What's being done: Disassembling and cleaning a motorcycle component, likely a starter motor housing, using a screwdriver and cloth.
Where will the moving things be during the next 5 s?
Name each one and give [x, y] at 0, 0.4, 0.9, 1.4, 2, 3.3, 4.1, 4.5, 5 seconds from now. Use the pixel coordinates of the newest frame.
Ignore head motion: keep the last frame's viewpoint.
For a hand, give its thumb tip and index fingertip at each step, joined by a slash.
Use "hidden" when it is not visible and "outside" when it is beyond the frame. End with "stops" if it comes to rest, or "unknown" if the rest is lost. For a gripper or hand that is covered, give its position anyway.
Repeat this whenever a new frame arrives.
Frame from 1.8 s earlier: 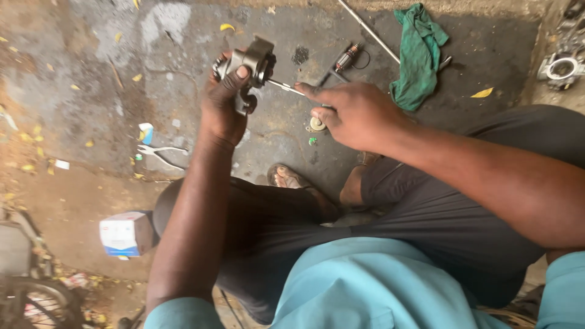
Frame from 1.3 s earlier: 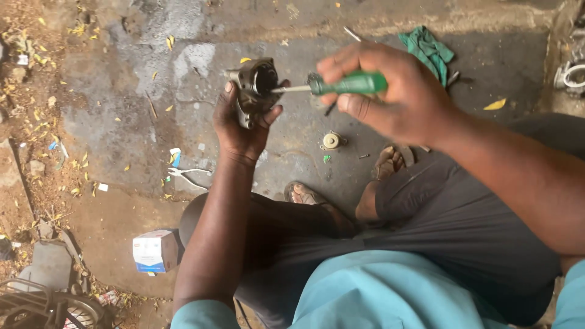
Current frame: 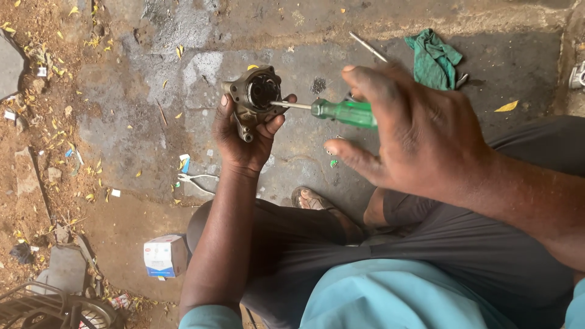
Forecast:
metal starter motor housing: [256, 97] [257, 96] [258, 97] [261, 98] [272, 101] [275, 102] [274, 101] [272, 99] [271, 97]
green-handled screwdriver: [329, 110] [331, 110] [332, 111] [339, 103] [343, 98] [341, 103] [344, 99] [339, 104] [341, 104]
left hand: [222, 94]/[262, 76] [223, 94]/[261, 76] [226, 94]/[264, 77] [224, 92]/[268, 74] [237, 94]/[280, 79] [246, 89]/[281, 80] [245, 90]/[282, 79] [242, 89]/[279, 80] [237, 86]/[280, 77]
right hand: [332, 145]/[355, 77] [344, 127]/[352, 66] [356, 131]/[361, 60] [356, 125]/[377, 101] [360, 122]/[381, 96] [351, 131]/[368, 109] [355, 118]/[376, 100] [350, 131]/[368, 112] [354, 130]/[372, 110]

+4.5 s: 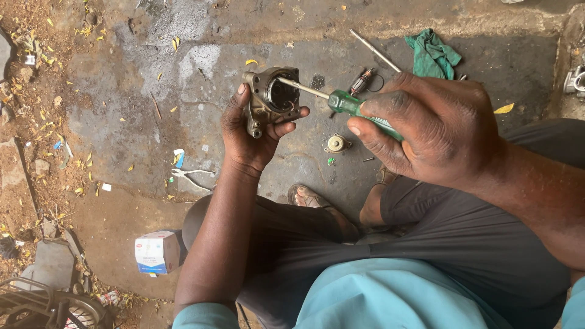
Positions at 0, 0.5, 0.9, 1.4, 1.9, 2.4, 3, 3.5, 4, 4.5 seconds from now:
metal starter motor housing: [272, 97] [271, 94] [271, 95] [255, 91] [261, 99] [261, 102] [261, 102] [259, 99] [271, 106] [271, 105]
green-handled screwdriver: [341, 101] [343, 101] [342, 97] [330, 90] [343, 107] [310, 104] [321, 122] [336, 91] [339, 84] [339, 83]
left hand: [242, 86]/[279, 77] [237, 82]/[280, 74] [240, 83]/[281, 76] [224, 84]/[260, 69] [235, 91]/[249, 73] [248, 94]/[254, 83] [248, 93]/[254, 84] [237, 80]/[258, 76] [243, 80]/[283, 83] [244, 81]/[283, 83]
right hand: [352, 129]/[370, 110] [355, 128]/[375, 107] [355, 124]/[374, 106] [352, 124]/[361, 109] [353, 123]/[336, 103] [351, 117]/[322, 103] [333, 122]/[316, 117] [357, 98]/[346, 76] [360, 90]/[368, 47] [353, 93]/[379, 35]

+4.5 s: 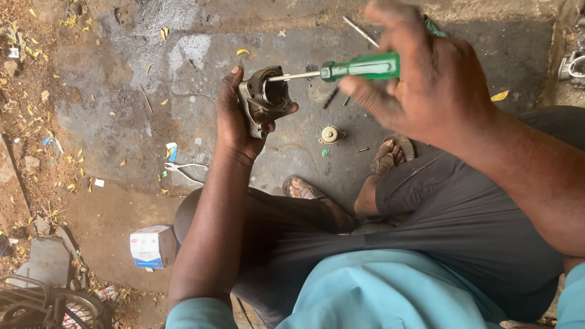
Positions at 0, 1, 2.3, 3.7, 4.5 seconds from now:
metal starter motor housing: [264, 96] [267, 96] [266, 98] [267, 97] [312, 122]
green-handled screwdriver: [335, 71] [337, 68] [336, 74] [342, 63] [439, 71]
left hand: [235, 71]/[276, 73] [238, 69]/[279, 74] [235, 67]/[278, 75] [235, 65]/[280, 71] [293, 84]/[331, 98]
right hand: [349, 82]/[377, 19] [364, 76]/[376, 28] [356, 86]/[368, 19] [368, 65]/[389, 26] [330, 113]/[338, 97]

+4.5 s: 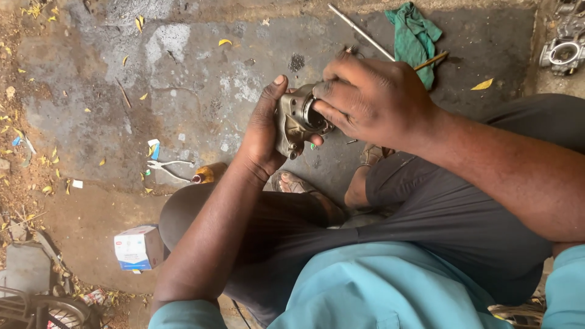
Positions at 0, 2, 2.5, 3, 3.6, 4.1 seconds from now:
metal starter motor housing: [299, 117] [259, 87] [263, 88] [250, 84] [243, 82] [243, 81]
green-handled screwdriver: [425, 63] hidden [340, 82] [342, 64] [346, 59] [344, 59]
left hand: [277, 78]/[317, 92] [212, 62]/[273, 66] [218, 65]/[277, 68] [202, 63]/[261, 64] [189, 65]/[254, 61] [189, 65]/[252, 59]

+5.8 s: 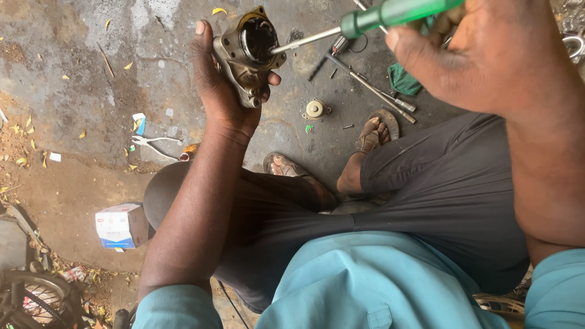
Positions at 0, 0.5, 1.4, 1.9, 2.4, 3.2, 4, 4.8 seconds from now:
metal starter motor housing: [250, 51] [252, 52] [253, 52] [250, 51] [268, 59] [289, 73] [274, 77] [263, 69]
green-handled screwdriver: [362, 23] [365, 25] [363, 16] hidden hidden [336, 94] [386, 10] [446, 44]
left hand: [196, 23]/[255, 29] [200, 25]/[259, 31] [202, 26]/[258, 31] [193, 29]/[262, 31] [218, 25]/[281, 33] [255, 56]/[292, 43] [227, 45]/[286, 35] [226, 31]/[264, 43]
right hand: [402, 32]/[417, 27] [406, 23]/[425, 17] [405, 33]/[428, 25] unknown

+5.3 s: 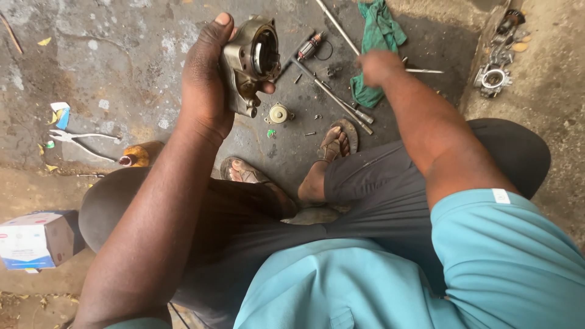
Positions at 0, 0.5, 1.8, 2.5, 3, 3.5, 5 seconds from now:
metal starter motor housing: [250, 62] [237, 67] [209, 97] [222, 63] [232, 40] [235, 33] [237, 53]
green-handled screwdriver: [416, 70] hidden [251, 90] [257, 95] [251, 73] [259, 55] [253, 53]
green cloth: [378, 46] [376, 29] hidden hidden hidden hidden hidden
left hand: [220, 19]/[251, 36] [199, 23]/[246, 35] [164, 34]/[212, 21] [168, 16]/[219, 14] outside outside outside
right hand: [372, 77]/[364, 68] outside [227, 98]/[213, 82] [229, 96]/[221, 70] [228, 63]/[221, 31] [231, 50]/[224, 26] [237, 53]/[241, 40]

